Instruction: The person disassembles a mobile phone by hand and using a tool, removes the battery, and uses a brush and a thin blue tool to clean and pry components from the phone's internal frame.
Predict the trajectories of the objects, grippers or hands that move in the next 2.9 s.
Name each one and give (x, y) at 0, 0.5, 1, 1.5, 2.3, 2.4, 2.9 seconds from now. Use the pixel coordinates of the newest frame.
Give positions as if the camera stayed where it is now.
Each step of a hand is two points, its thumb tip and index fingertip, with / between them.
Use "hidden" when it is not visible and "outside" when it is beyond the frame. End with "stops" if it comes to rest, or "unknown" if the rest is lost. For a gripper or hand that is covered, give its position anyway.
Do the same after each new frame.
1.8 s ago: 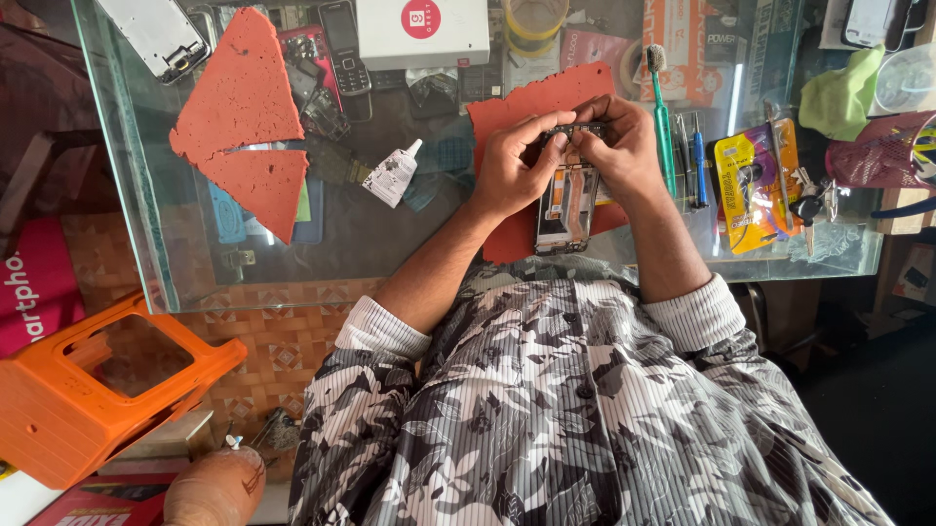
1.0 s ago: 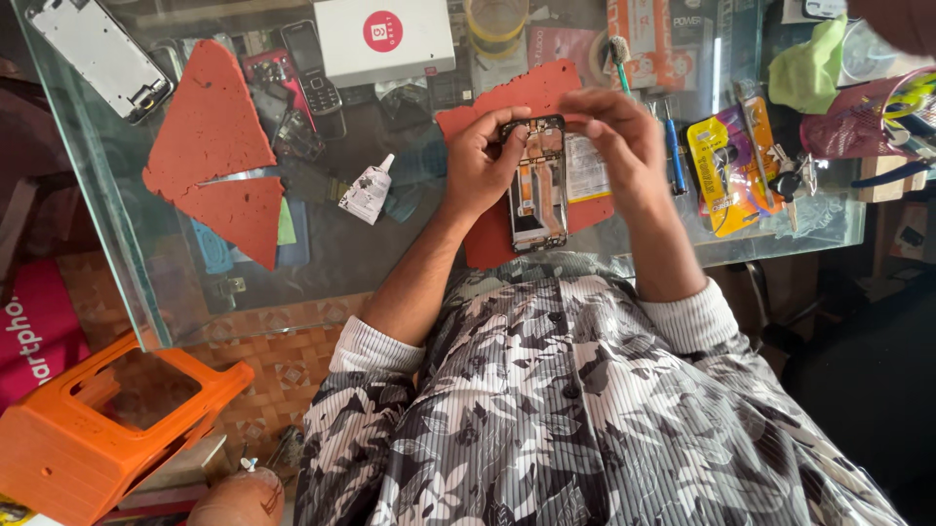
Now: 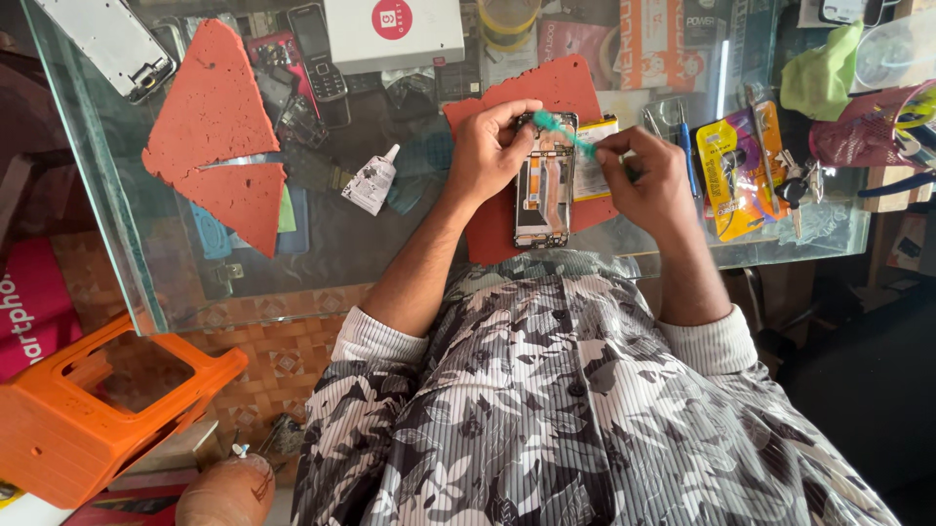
green toothbrush: (585, 148) (588, 141) (595, 143) (580, 143) (579, 154) (583, 154) (591, 213)
left hand: (536, 123)/(543, 98) (532, 123)/(537, 100) (539, 135)/(541, 84) (542, 133)/(547, 86) (536, 135)/(549, 84) (537, 134)/(550, 82) (540, 101)/(543, 41)
right hand: (607, 149)/(609, 145) (606, 146)/(609, 144) (606, 160)/(611, 145) (588, 159)/(590, 143) (594, 169)/(593, 152) (597, 169)/(597, 151) (608, 215)/(603, 196)

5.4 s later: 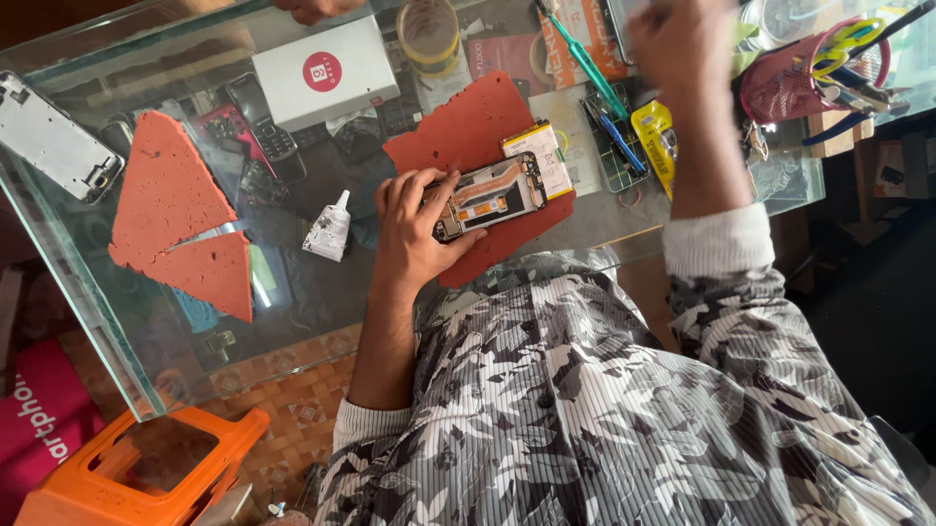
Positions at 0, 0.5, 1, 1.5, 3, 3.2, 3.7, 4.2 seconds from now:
opened phone frame: (488, 197) (491, 199) (476, 209) (475, 233) (478, 225) stops
left hand: (484, 237)/(456, 176) (488, 237)/(457, 178) (473, 248)/(447, 186) (464, 272)/(453, 207) (452, 153)/(442, 148) (450, 151)/(446, 150) (444, 152)/(440, 151) (426, 148)/(421, 145)

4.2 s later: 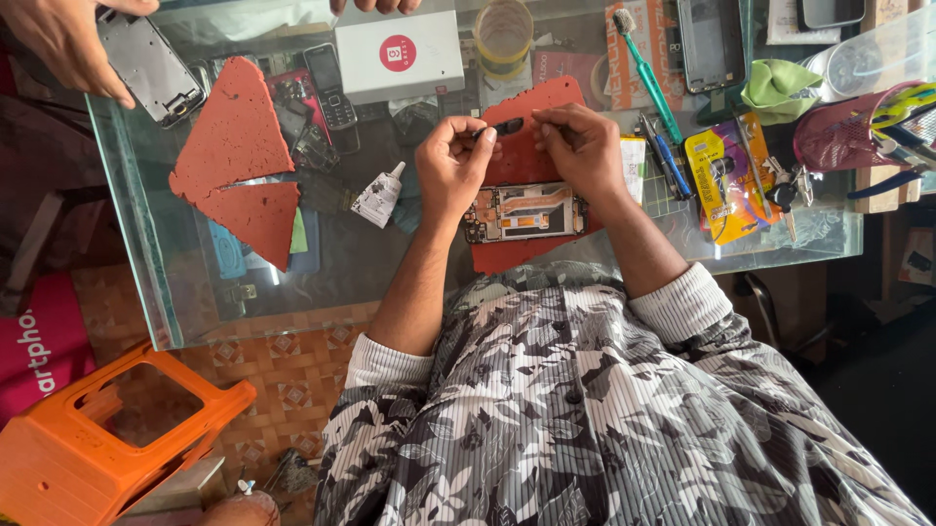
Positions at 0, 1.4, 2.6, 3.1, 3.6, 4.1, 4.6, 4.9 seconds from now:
opened phone frame: (524, 212) (535, 205) (509, 203) (504, 210) (506, 213) stops
small black speaker module: (502, 129) (519, 141) (584, 179) (556, 187) (547, 183) stops
left hand: (493, 127)/(488, 123) (510, 128)/(512, 119) (525, 194)/(509, 157) (511, 178)/(520, 160) (514, 179)/(521, 162) (515, 185)/(531, 161) (525, 173)/(537, 164) (520, 178)/(541, 164)
right hand: (546, 128)/(535, 117) (603, 185)/(601, 173) (579, 189)/(582, 177) (551, 192)/(551, 173) (545, 193)/(542, 173) (543, 191)/(536, 175) (567, 200)/(539, 175) (563, 204)/(542, 175)

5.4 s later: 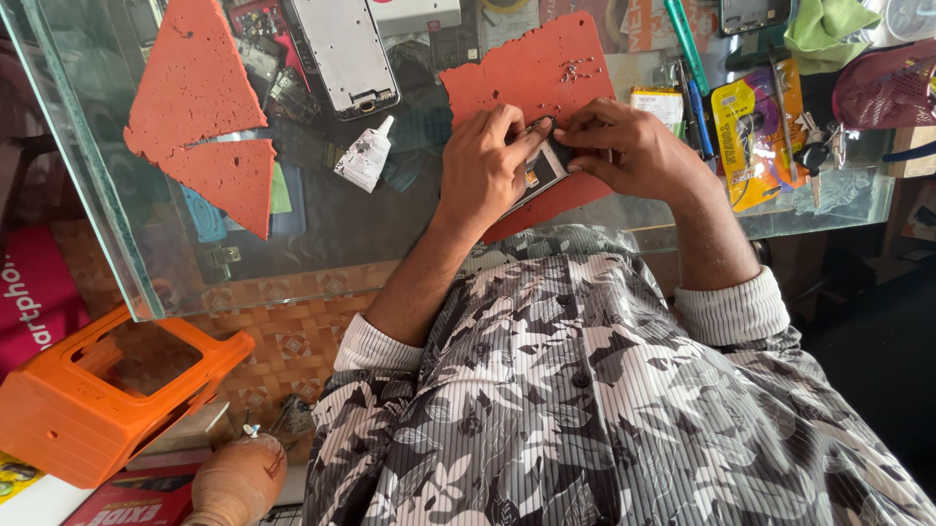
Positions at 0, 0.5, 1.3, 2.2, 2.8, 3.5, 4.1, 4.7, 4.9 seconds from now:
opened phone frame: (519, 171) (521, 168) (524, 167) (527, 163) (522, 169) (520, 184) stops
small black speaker module: (559, 142) (559, 136) (564, 135) (574, 123) (586, 100) (580, 90) stops
black tweezers: (689, 107) (689, 107) (689, 107) (689, 107) hidden hidden (620, 115) (589, 127) (590, 127)
left hand: (531, 139)/(554, 123) (529, 137)/(548, 120) (518, 144)/(529, 115) (519, 147)/(531, 127) (531, 127)/(519, 133) (523, 135)/(527, 121) (516, 142)/(522, 112) stops
right hand: (575, 167)/(559, 138) (576, 156)/(554, 140) (568, 151)/(568, 137) (589, 120)/(583, 121) (610, 106)/(616, 96) (699, 63)/(709, 64) (590, 120)/(586, 95) (556, 140)/(557, 122) (558, 142)/(559, 124)

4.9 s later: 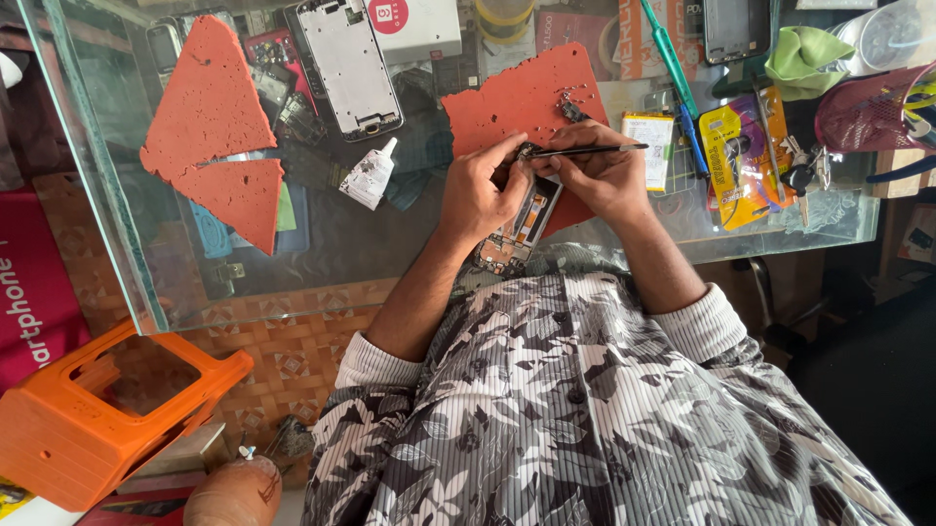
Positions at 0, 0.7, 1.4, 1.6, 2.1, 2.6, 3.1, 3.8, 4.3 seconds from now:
opened phone frame: (519, 209) (519, 208) (526, 209) (524, 211) (547, 206) (578, 227) (568, 253) stops
black tweezers: (589, 149) (589, 152) (615, 141) (607, 147) (636, 148) (657, 171) (633, 220) (635, 250) (630, 258)
left hand: (520, 165)/(523, 135) (521, 165)/(523, 135) (521, 160)/(525, 136) (521, 161)/(522, 139) (532, 173)/(530, 139) (561, 221)/(558, 190) (549, 219)/(552, 180) (555, 219)/(559, 182) (558, 220)/(559, 187)
right hand: (559, 163)/(560, 146) (557, 160)/(558, 150) (580, 147)/(588, 139) (571, 151)/(579, 143) (611, 165)/(613, 137) (595, 220)/(626, 170) (581, 216)/(596, 204) (585, 212)/(603, 203) (586, 214)/(606, 208)

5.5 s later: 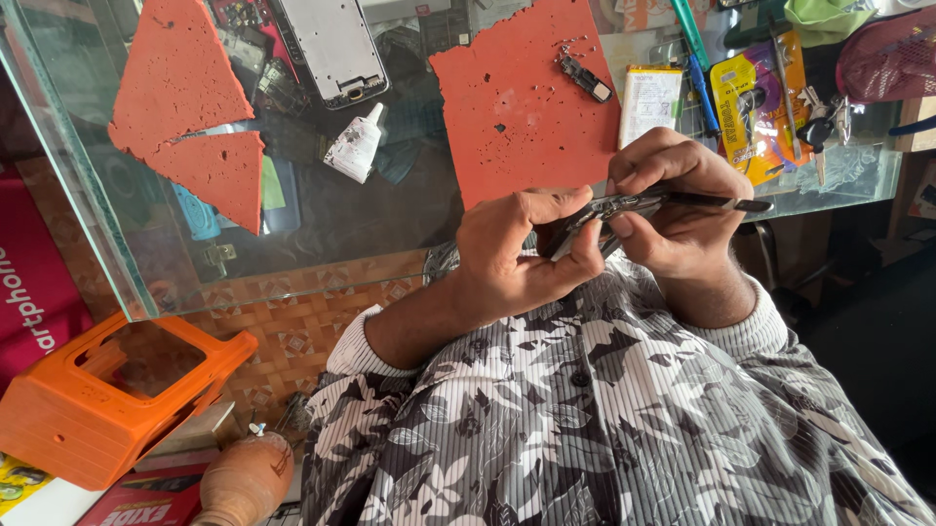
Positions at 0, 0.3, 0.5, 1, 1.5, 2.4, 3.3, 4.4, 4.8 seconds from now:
opened phone frame: (588, 226) (586, 227) (586, 227) (588, 228) (590, 235) (580, 206) (598, 163) stops
left hand: (598, 223)/(573, 198) (602, 226)/(576, 202) (602, 226)/(576, 202) (607, 231)/(580, 206) (611, 236)/(580, 208) (582, 185)/(566, 129) (527, 197)/(533, 185) (535, 195)/(539, 164) (541, 174)/(535, 165)
right hand: (616, 219)/(635, 190) (615, 217)/(633, 189) (617, 218)/(636, 190) (617, 218)/(636, 198) (618, 223)/(631, 199) (612, 161)/(610, 143) (667, 103)/(659, 91) (678, 103)/(668, 93) (675, 109)/(668, 95)

